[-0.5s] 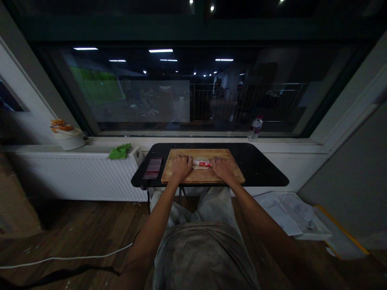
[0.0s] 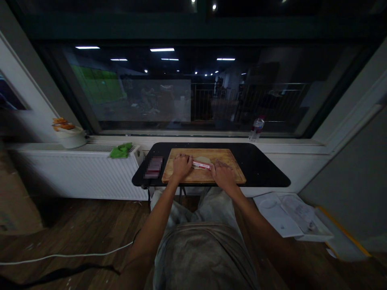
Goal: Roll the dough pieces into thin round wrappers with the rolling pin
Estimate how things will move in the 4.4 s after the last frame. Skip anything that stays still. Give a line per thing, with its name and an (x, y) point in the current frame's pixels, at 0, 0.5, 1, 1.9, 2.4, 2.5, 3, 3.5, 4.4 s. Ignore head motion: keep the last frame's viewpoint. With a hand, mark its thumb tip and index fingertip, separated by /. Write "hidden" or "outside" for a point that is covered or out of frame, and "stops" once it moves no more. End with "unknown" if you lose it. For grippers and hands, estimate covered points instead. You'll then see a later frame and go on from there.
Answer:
left hand: (191, 156)/(189, 160) (191, 156)/(190, 161) (191, 156)/(189, 161) (194, 159)/(193, 156) (194, 161)/(193, 157) (193, 161)/(193, 157) (195, 163)/(194, 161) (190, 156)/(189, 159) (188, 162)/(187, 166)
right hand: (211, 164)/(215, 160) (209, 164)/(213, 161) (210, 161)/(211, 162) (210, 153)/(210, 154) (206, 161)/(201, 156) (206, 162)/(200, 157) (209, 165)/(203, 163) (204, 156)/(205, 157) (207, 160)/(204, 159)

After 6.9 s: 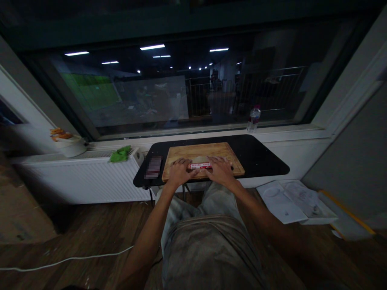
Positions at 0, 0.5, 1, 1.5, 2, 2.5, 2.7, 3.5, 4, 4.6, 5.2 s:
left hand: (197, 169)/(191, 163) (198, 171)/(192, 164) (199, 169)/(192, 163) (192, 169)/(193, 162) (190, 170)/(193, 162) (190, 161)/(191, 163) (190, 161)/(191, 163) (199, 170)/(192, 164) stops

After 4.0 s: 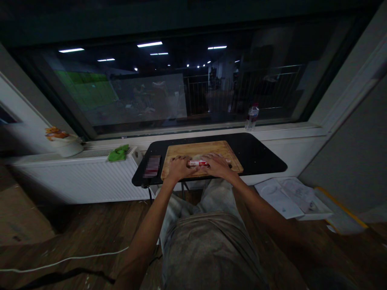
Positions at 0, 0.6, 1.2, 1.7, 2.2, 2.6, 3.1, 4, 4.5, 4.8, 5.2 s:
left hand: (198, 168)/(190, 161) (198, 168)/(192, 160) (199, 168)/(191, 160) (192, 160)/(191, 159) (191, 162)/(192, 161) (197, 169)/(191, 160) (199, 168)/(191, 161) (198, 167)/(192, 161) (191, 162)/(193, 159) (191, 163)/(193, 160) (191, 166)/(194, 163)
right hand: (201, 166)/(199, 157) (203, 166)/(199, 157) (201, 167)/(199, 159) (204, 162)/(199, 156) (205, 166)/(199, 159) (204, 167)/(199, 158) (202, 167)/(199, 160) (205, 163)/(198, 157) (206, 166)/(198, 161) (206, 167)/(198, 162) (211, 160)/(209, 159)

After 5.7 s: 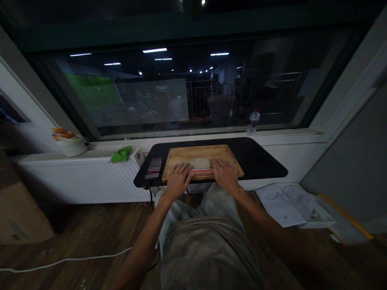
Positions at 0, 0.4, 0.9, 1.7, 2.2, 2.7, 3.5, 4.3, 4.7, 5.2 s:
wooden rolling pin with red and white label: (202, 172) (202, 168) (201, 162) (199, 166) (198, 168) (198, 168) (199, 166) (197, 161) (194, 162) (194, 164)
left hand: (191, 173)/(193, 167) (190, 163)/(191, 161) (188, 155)/(187, 154) (186, 160)/(189, 158) (185, 162)/(187, 159) (185, 163)/(186, 162) (186, 164)/(187, 164) unknown
right hand: (214, 165)/(213, 160) (211, 158)/(211, 156) (207, 149)/(208, 150) (209, 159)/(209, 154) (209, 162)/(209, 157) (209, 160)/(208, 156) (202, 153)/(203, 152) (198, 146)/(200, 148) (199, 152)/(200, 153) (204, 158)/(204, 156)

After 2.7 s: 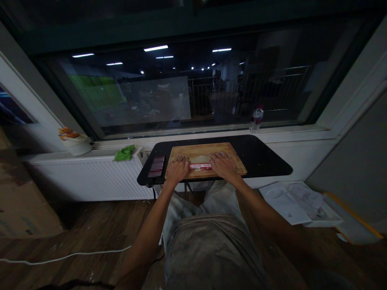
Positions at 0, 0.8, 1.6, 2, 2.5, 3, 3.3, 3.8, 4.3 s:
wooden rolling pin with red and white label: (201, 167) (201, 164) (199, 159) (197, 160) (197, 162) (195, 165) (195, 165) (197, 161) (199, 159)
right hand: (211, 159)/(210, 154) (205, 151)/(206, 151) (200, 144)/(202, 146) (202, 151)/(202, 151) (206, 157)/(206, 154) (203, 163)/(207, 157) (203, 162)/(205, 155) (205, 153)/(206, 151) (207, 145)/(208, 147)

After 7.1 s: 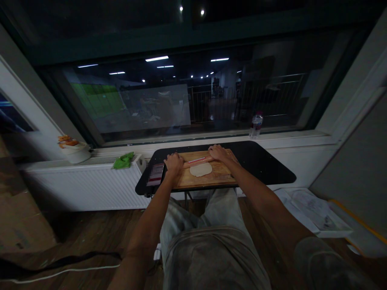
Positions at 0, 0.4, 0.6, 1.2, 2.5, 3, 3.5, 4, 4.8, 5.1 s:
wooden rolling pin with red and white label: (197, 161) (197, 161) (197, 161) (198, 163) (203, 165) (203, 168) stops
left hand: (179, 157)/(179, 158) (178, 156)/(178, 155) (178, 154)/(178, 154) (184, 160)/(182, 159) (188, 165)/(186, 166) (187, 167)/(186, 169) (187, 167)/(188, 168) (195, 175)/(190, 164) (198, 175)/(190, 167) (200, 174)/(190, 167)
right hand: (207, 154)/(209, 150) (207, 152)/(209, 149) (206, 152)/(209, 149) (208, 156)/(208, 155) (217, 160)/(216, 161) (220, 164)/(217, 164) (221, 168)/(218, 164) (211, 173)/(215, 162) (205, 174)/(213, 167) (205, 174)/(212, 168)

